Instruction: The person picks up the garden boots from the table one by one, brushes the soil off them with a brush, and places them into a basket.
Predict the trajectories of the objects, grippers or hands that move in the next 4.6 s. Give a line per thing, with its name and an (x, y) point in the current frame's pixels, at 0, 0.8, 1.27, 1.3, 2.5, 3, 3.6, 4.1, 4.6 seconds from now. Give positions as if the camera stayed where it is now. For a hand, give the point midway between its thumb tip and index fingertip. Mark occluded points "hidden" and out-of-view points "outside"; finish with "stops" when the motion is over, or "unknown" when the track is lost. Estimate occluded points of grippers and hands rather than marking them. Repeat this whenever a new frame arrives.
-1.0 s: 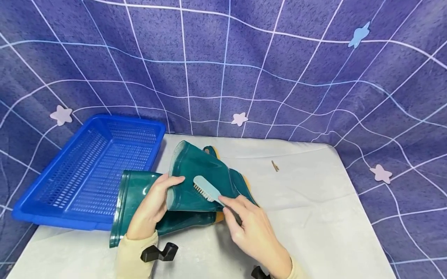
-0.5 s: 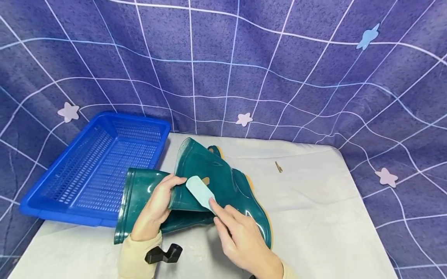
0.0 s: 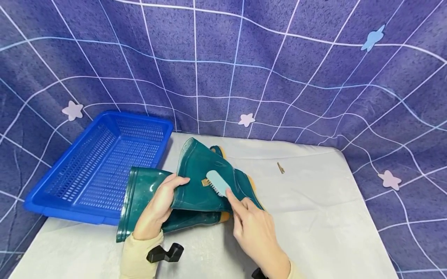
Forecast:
light blue brush: (223, 190) (232, 187) (215, 193) (214, 193) (233, 184) (220, 191) (218, 191) (247, 183) (250, 190)
right hand: (225, 199) (230, 197) (220, 203) (219, 204) (231, 194) (221, 201) (219, 203) (243, 191) (251, 196)

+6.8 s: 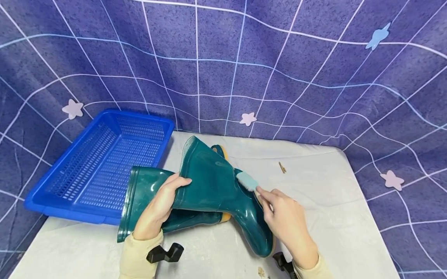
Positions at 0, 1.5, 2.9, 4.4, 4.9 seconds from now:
green rubber boot: (223, 189) (225, 189) (266, 190) (265, 167) (249, 167)
light blue brush: (254, 187) (259, 181) (296, 184) (304, 171) (291, 172)
left hand: (180, 176) (189, 173) (241, 161) (256, 160) (241, 188)
right hand: (255, 192) (263, 188) (284, 180) (305, 176) (292, 177)

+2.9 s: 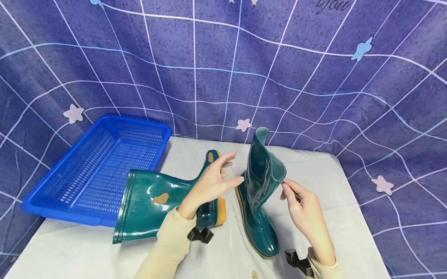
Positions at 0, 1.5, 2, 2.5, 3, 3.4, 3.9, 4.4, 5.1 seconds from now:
green rubber boot: (260, 192) (258, 169) (243, 170) (247, 173) (234, 170) (238, 171) (238, 172) (237, 170) (225, 162)
light blue brush: (288, 187) (296, 174) (283, 175) (281, 176) (278, 177) (277, 177) (276, 177) (278, 180) (275, 200)
left hand: (235, 164) (250, 162) (234, 189) (243, 185) (231, 181) (227, 186) (228, 183) (226, 179) (212, 168)
right hand: (277, 182) (297, 179) (285, 180) (282, 181) (280, 180) (278, 181) (278, 180) (279, 184) (275, 204)

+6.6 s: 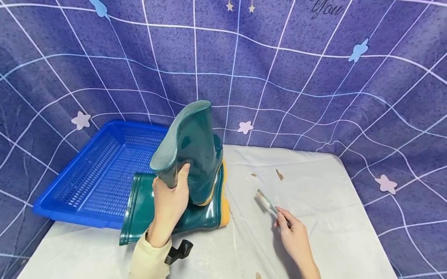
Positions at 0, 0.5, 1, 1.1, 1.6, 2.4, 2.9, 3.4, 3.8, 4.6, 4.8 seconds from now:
green rubber boot: (193, 153) (170, 151) (155, 150) (149, 149) (128, 147) (117, 145) (100, 142) (92, 145) (92, 149) (86, 163) (84, 167)
left hand: (177, 178) (159, 161) (141, 158) (134, 156) (112, 154) (87, 150) (59, 147) (51, 148) (56, 151) (61, 166) (45, 171)

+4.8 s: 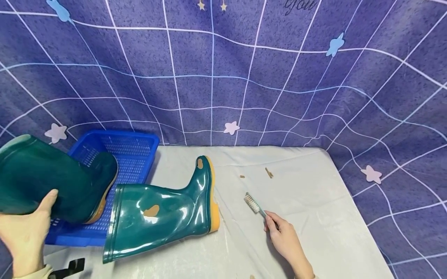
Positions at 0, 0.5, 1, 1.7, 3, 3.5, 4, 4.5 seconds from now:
green rubber boot with muddy toe: (168, 213) (168, 213) (168, 213) (167, 212) (205, 199) (231, 200) (216, 206) (201, 206)
light blue brush: (258, 208) (258, 209) (257, 209) (257, 209) (258, 209) (280, 202) (274, 196) (224, 200)
left hand: (14, 190) (17, 199) (85, 200) (124, 203) (189, 188) (211, 188) (176, 191) (164, 192)
right hand: (260, 214) (260, 214) (260, 215) (260, 214) (260, 214) (279, 210) (275, 205) (228, 207)

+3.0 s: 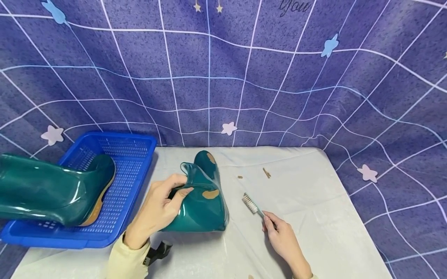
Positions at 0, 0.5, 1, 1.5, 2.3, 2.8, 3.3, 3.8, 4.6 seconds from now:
green rubber boot with muddy toe: (203, 199) (229, 200) (215, 207) (203, 207) (213, 200) stops
light blue brush: (256, 209) (278, 202) (272, 196) (222, 200) (192, 206) (227, 193) (204, 210) (223, 200) (228, 200)
left hand: (186, 189) (208, 188) (174, 192) (161, 193) (173, 176) stops
right hand: (258, 214) (277, 210) (273, 205) (225, 207) (189, 215) (219, 198) (198, 220) (219, 207) (222, 207)

